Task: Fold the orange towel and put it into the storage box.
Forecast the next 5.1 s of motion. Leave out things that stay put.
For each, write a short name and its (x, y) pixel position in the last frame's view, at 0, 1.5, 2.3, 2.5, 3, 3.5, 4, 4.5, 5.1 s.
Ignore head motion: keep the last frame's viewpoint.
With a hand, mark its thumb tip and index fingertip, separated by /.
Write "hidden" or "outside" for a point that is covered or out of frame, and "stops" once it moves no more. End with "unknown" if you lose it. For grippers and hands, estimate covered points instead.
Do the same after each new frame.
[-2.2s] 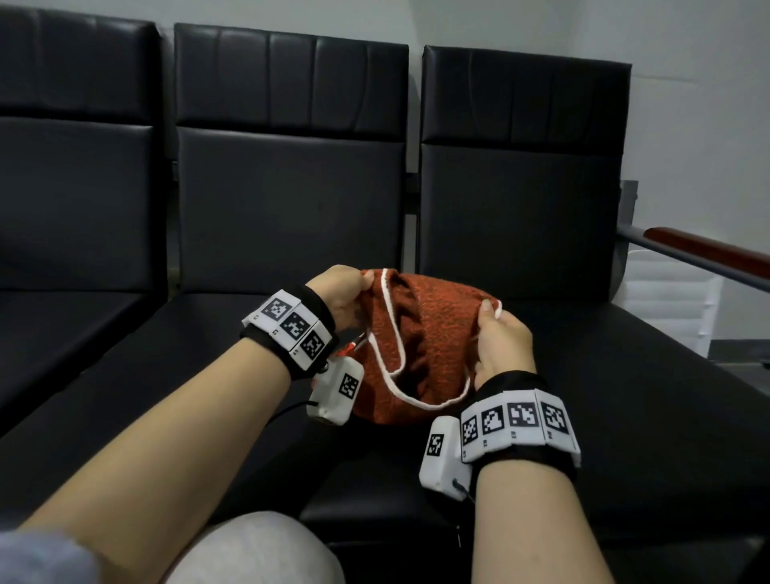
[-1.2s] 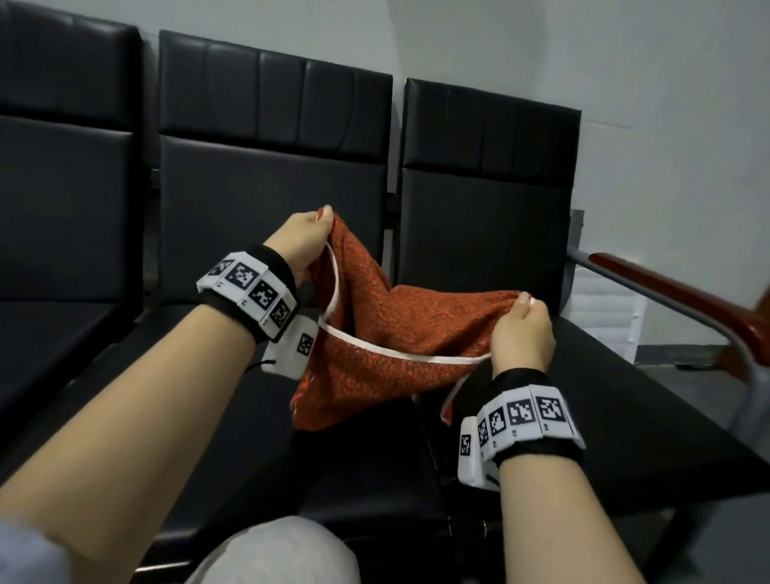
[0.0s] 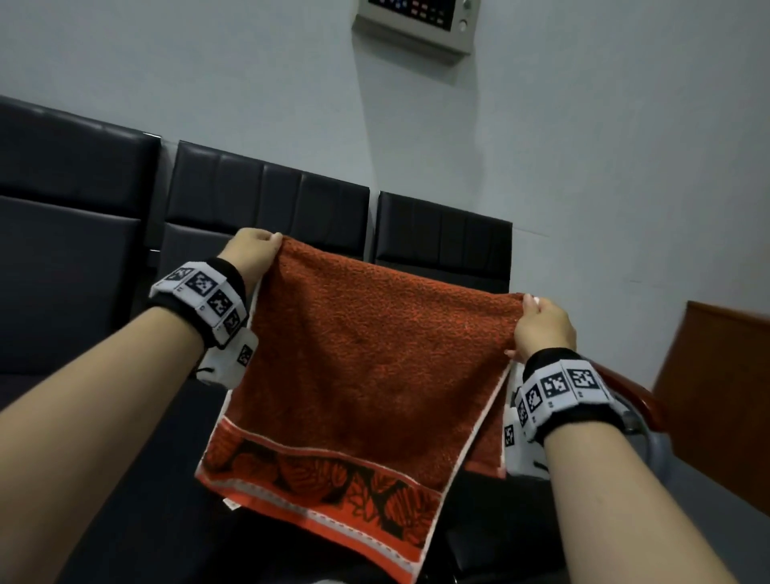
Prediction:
orange towel: (367, 379) (360, 364) (334, 405) (317, 404) (306, 447) (309, 455) (314, 455) (313, 453) (346, 455)
left hand: (279, 235)/(283, 258) (282, 181)/(274, 190) (259, 245)/(245, 249) (250, 287)/(241, 291) (238, 404)/(224, 413) (232, 441)/(211, 438) (237, 438)/(229, 438) (289, 381)/(283, 378) (386, 416)/(375, 417)
right hand: (529, 291)/(515, 304) (530, 274)/(524, 273) (462, 297)/(454, 300) (435, 331)/(428, 329) (380, 438)/(386, 451) (385, 443)/(383, 457) (389, 434)/(390, 448) (380, 436)/(376, 449) (386, 435)/(377, 450)

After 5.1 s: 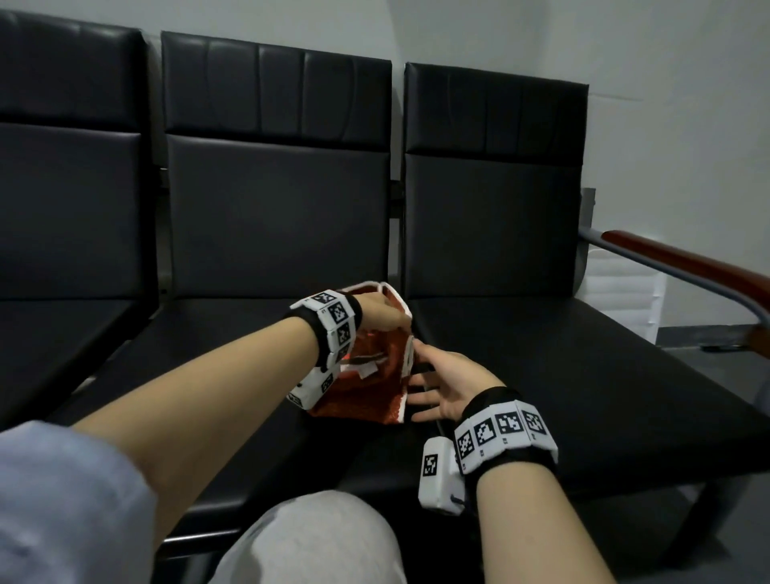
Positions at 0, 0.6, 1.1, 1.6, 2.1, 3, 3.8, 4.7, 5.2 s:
orange towel: (367, 367) (363, 373) (362, 361) (365, 371) (366, 375) (486, 375) (728, 508) outside outside
left hand: (411, 324)/(400, 327) (357, 358)/(333, 322) (367, 301)/(364, 306) (355, 337)/(325, 332) (346, 360)/(336, 360) (462, 343)/(463, 326) (682, 457)/(688, 434) outside unknown
right hand: (410, 344)/(404, 361) (406, 349)/(403, 360) (408, 335)/(394, 355) (406, 353)/(405, 372) (393, 355)/(405, 364) (505, 398)/(515, 394) (757, 514)/outside outside unknown

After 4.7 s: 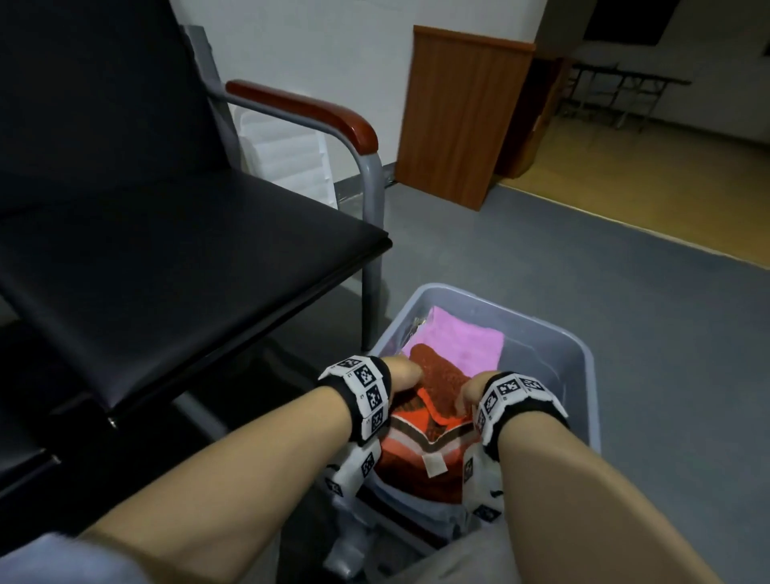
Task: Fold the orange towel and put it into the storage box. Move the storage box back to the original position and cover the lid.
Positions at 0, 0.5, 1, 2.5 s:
orange towel: (431, 424) (403, 432) (372, 440) (404, 408)

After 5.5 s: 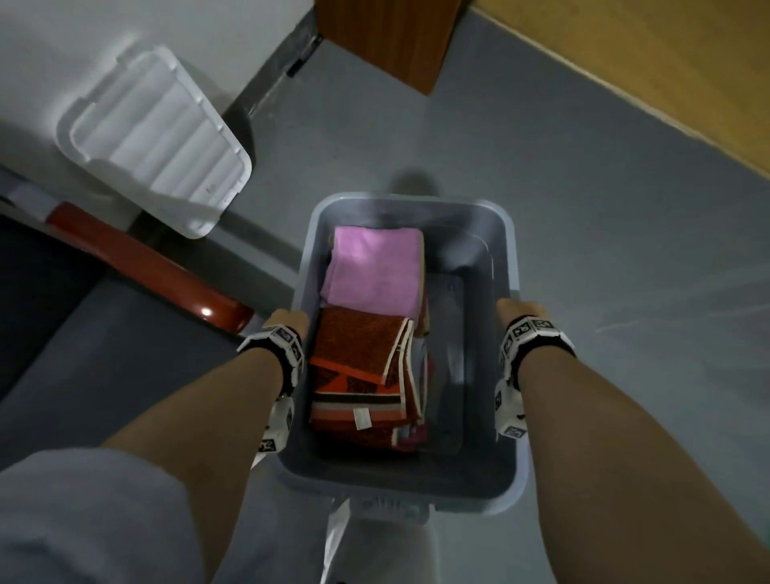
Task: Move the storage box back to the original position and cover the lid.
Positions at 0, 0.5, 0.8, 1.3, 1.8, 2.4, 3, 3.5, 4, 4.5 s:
orange towel: (363, 373) (383, 262) (369, 237) (316, 239) (303, 248) (307, 257) (315, 254) stops
gray storage box: (409, 349) (410, 221) (381, 185) (312, 198) (296, 215) (294, 225) (367, 261) stops
white box lid: (156, 141) (156, 141) (156, 141) (156, 141) (156, 141) (156, 141) (156, 141) (156, 141) (138, 113) (176, 137)
left hand: (290, 322)/(285, 315) (319, 241)/(309, 236) (302, 219)/(301, 234) (259, 238)/(264, 254) (258, 247)/(266, 260) (269, 266)/(267, 279) (227, 222)/(234, 228) (159, 129)/(166, 136) (104, 88)/(103, 88) (142, 118)/(147, 122)
right hand: (504, 305)/(509, 317) (478, 166)/(485, 174) unknown

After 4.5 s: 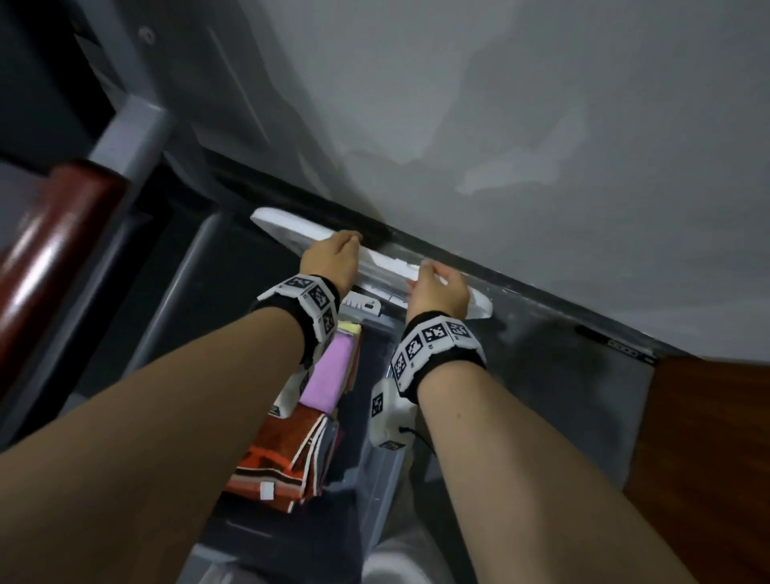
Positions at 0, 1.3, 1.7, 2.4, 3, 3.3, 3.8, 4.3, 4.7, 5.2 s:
white box lid: (375, 265) (318, 427) (305, 440) (306, 442) (309, 438) (313, 433) (320, 410) (316, 404) stops
left hand: (349, 240)/(360, 239) (277, 558)/(299, 482) (263, 569)/(284, 487) (258, 556)/(285, 496) outside/(282, 494) (250, 577)/(283, 493) (250, 527)/(289, 482) (277, 435)/(304, 386) (337, 396)/(337, 331) (331, 395)/(339, 330)
right hand: (422, 267)/(423, 265) (312, 569)/outside (275, 573)/(297, 579) (278, 558)/(269, 575) (277, 557)/(270, 579) (275, 556)/(266, 569) (279, 542)/(288, 547) (327, 395)/(324, 390) (358, 317)/(364, 300) (339, 311)/(361, 286)

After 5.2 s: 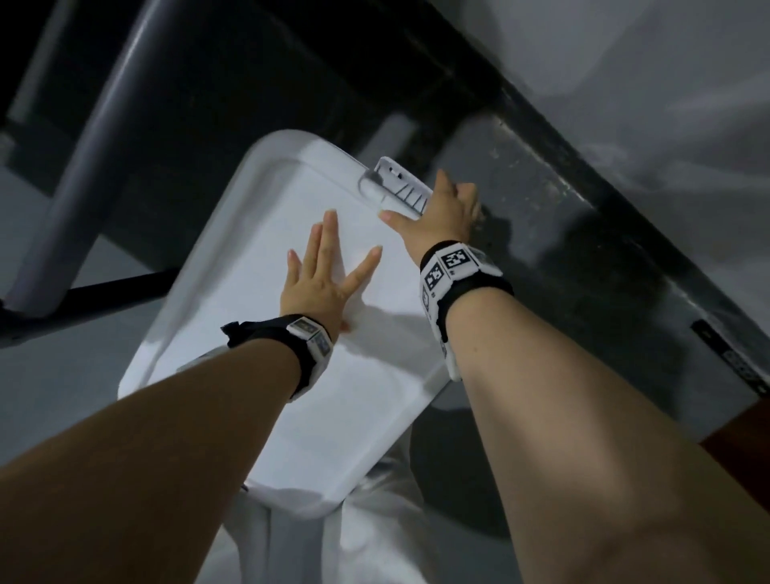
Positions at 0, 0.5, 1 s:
right hand: (383, 211)/(432, 177) (403, 228)/(411, 178) (396, 262)/(420, 219)

